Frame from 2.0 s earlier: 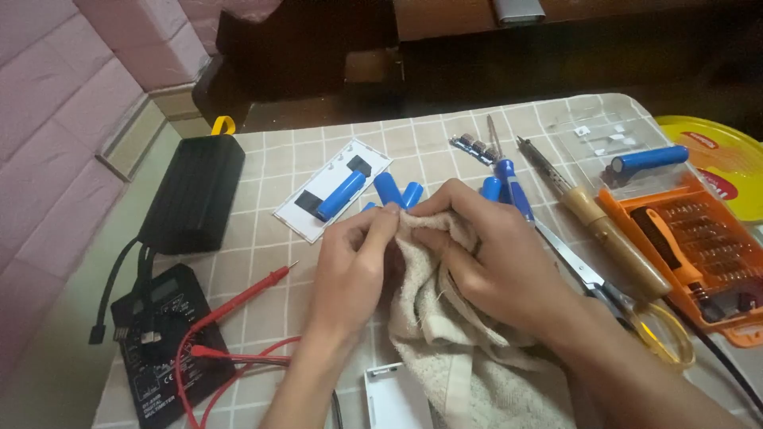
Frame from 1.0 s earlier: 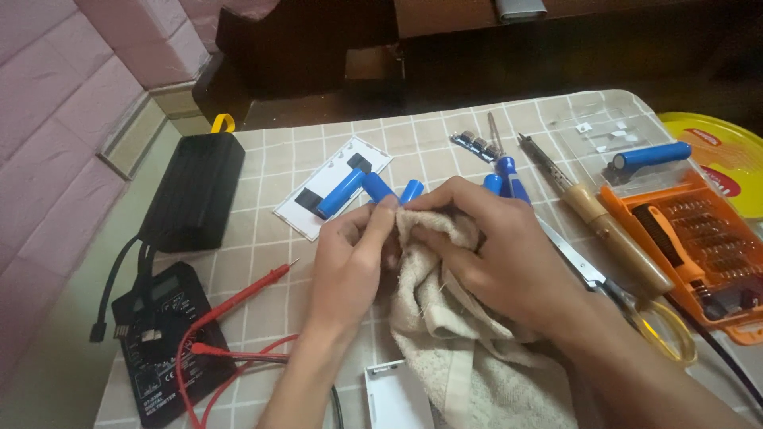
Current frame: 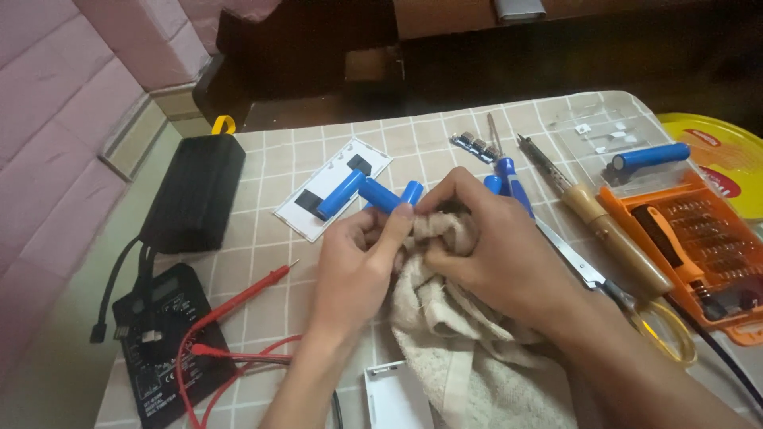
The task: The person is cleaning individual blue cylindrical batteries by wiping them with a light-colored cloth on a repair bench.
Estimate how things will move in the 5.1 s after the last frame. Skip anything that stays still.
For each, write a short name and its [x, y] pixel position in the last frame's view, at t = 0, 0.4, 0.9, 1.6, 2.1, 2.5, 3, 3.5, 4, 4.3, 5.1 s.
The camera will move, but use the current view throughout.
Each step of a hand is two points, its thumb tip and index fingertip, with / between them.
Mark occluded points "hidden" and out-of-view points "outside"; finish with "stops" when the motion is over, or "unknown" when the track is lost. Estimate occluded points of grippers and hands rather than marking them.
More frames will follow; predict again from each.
blue cylindrical battery: [385, 199] [387, 201] [390, 199] [398, 198] [403, 199] [404, 199] [405, 202] [403, 195] [400, 196] [403, 199] [396, 210]
left hand: [409, 205]/[395, 253] [404, 203]/[387, 255] [409, 205]/[409, 249] [399, 203]/[386, 256] [396, 205]/[376, 253] [402, 205]/[386, 262] [407, 204]/[392, 259] stops
right hand: [432, 252]/[426, 220] [411, 244]/[430, 227] [413, 234]/[424, 224] [416, 234]/[417, 217] [416, 239]/[414, 221] [421, 252]/[419, 221] [419, 237]/[428, 223] [415, 247]/[423, 225] [414, 250]/[432, 228] [422, 240]/[428, 227] [422, 249]/[438, 231]

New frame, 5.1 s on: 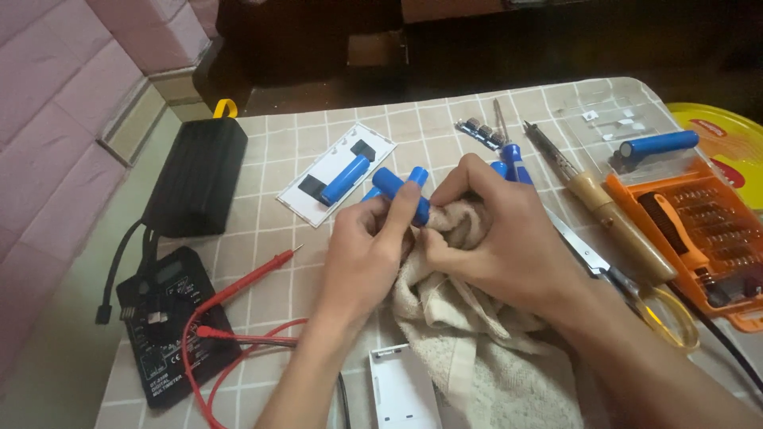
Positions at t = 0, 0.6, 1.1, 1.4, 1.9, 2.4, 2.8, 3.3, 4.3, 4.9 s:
blue cylindrical battery: [401, 195] [405, 187] [387, 178] [388, 175] [387, 185] [389, 183] stops
left hand: [418, 186]/[400, 241] [405, 186]/[381, 238] [396, 179]/[405, 228] [401, 182]/[389, 232] [405, 183]/[383, 237] [403, 180]/[395, 231] [398, 177]/[398, 224] [402, 180]/[399, 227] [405, 180]/[403, 232] [402, 184]/[387, 232]
right hand: [426, 234]/[443, 216] [410, 235]/[428, 209] [431, 223]/[435, 179] [411, 230]/[432, 201] [415, 228]/[425, 203] [411, 234]/[434, 206] [422, 219]/[430, 208] [422, 224]/[436, 208] [425, 224]/[431, 202] [418, 215]/[435, 216]

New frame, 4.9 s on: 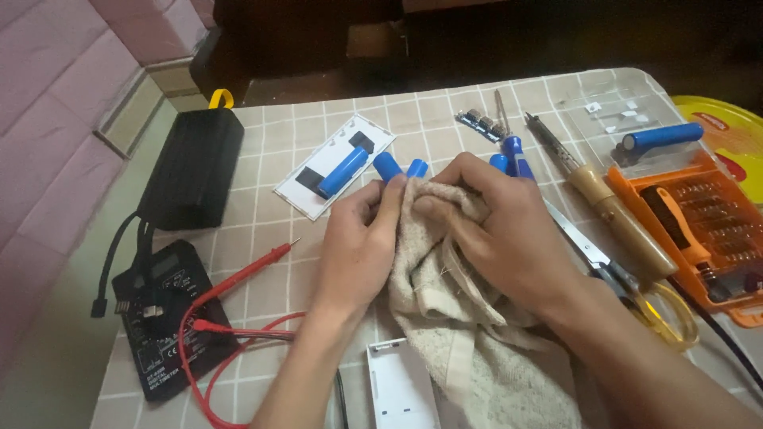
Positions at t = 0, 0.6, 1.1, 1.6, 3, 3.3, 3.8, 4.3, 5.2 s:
left hand: [401, 178]/[386, 227] [398, 176]/[384, 229] [405, 179]/[384, 231] [399, 174]/[384, 228] [408, 180]/[402, 225] [372, 164]/[382, 229] [403, 177]/[419, 224] [410, 187]/[403, 224] [406, 174]/[395, 221]
right hand: [418, 210]/[434, 211] [417, 221]/[425, 213] [411, 229]/[432, 214] [442, 222]/[421, 213] [422, 225]/[433, 203] [435, 212]/[447, 199] [416, 223]/[400, 195] [416, 220]/[417, 190] [430, 223]/[414, 181]

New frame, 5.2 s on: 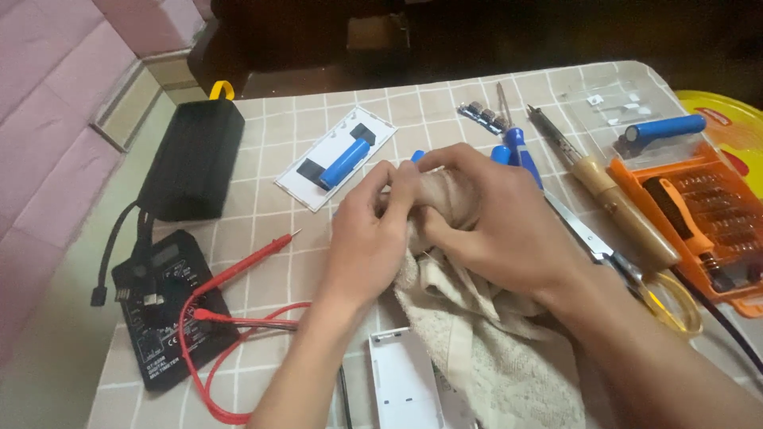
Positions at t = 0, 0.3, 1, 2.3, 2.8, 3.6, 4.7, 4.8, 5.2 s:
blue cylindrical battery: hidden hidden hidden hidden [399, 182] [384, 201] [396, 183] stops
light beige cloth: [477, 300] [477, 302] [477, 304] [475, 299] [496, 290] [472, 295] stops
left hand: [409, 165]/[397, 213] [411, 164]/[398, 218] [406, 167]/[413, 211] [403, 167]/[401, 209] [403, 172]/[415, 183] [403, 170]/[408, 189] [385, 158]/[417, 214] [377, 159]/[402, 205] [413, 178]/[411, 179]
right hand: [432, 216]/[416, 173] [419, 210]/[421, 180] [414, 210]/[425, 187] [414, 224]/[406, 178] [460, 160]/[441, 154] [430, 202]/[423, 170] [425, 195]/[435, 225] [426, 207]/[423, 208] [424, 199]/[429, 206]

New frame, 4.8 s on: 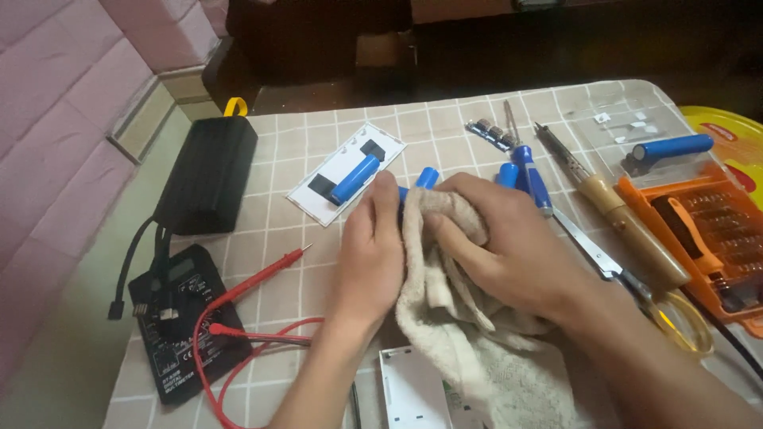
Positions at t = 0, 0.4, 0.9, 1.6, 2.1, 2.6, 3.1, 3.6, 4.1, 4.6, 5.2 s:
blue cylindrical battery: [402, 194] [402, 198] hidden hidden [400, 201] [399, 201] [399, 200] [408, 196] [420, 206] [419, 202] [423, 196]
light beige cloth: [473, 312] [475, 310] [476, 313] [477, 314] [482, 311] [480, 309] [481, 305] [485, 303] [484, 305] [486, 304] [488, 299]
left hand: [383, 173]/[407, 217] [418, 192]/[416, 192] [389, 192]/[390, 226] [400, 190]/[415, 217] [417, 186]/[433, 197] [403, 175]/[417, 207] [422, 187]/[425, 222] [437, 203]/[429, 186] [446, 211]/[439, 194] [430, 217]/[435, 178] [424, 193]/[442, 183]
right hand: [430, 220]/[427, 220] [428, 212]/[433, 218] [423, 232]/[444, 252] [425, 226]/[448, 250] [431, 221]/[429, 198] [430, 224]/[431, 184] [443, 192]/[458, 210] [457, 205]/[443, 176] [434, 202]/[440, 188] [444, 193]/[437, 182] [443, 196]/[442, 180]

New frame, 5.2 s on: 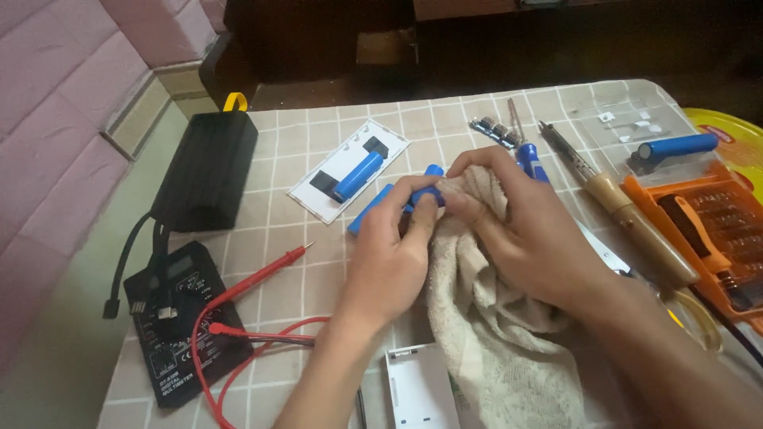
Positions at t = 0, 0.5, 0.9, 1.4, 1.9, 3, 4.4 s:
blue cylindrical battery: [428, 198] [439, 198] [430, 192] [420, 189] [414, 195] [405, 181] [408, 179]
left hand: [430, 195]/[447, 185] [429, 185]/[436, 226] [442, 197]/[446, 190] [407, 179]/[418, 217] [427, 181]/[422, 226] [419, 171]/[411, 225] [422, 171]/[412, 227]
right hand: [449, 198]/[447, 181] [444, 216]/[456, 183] [464, 187]/[454, 163] [448, 202]/[446, 173] [432, 217]/[436, 187] [439, 231]/[462, 204] [437, 236]/[452, 201]

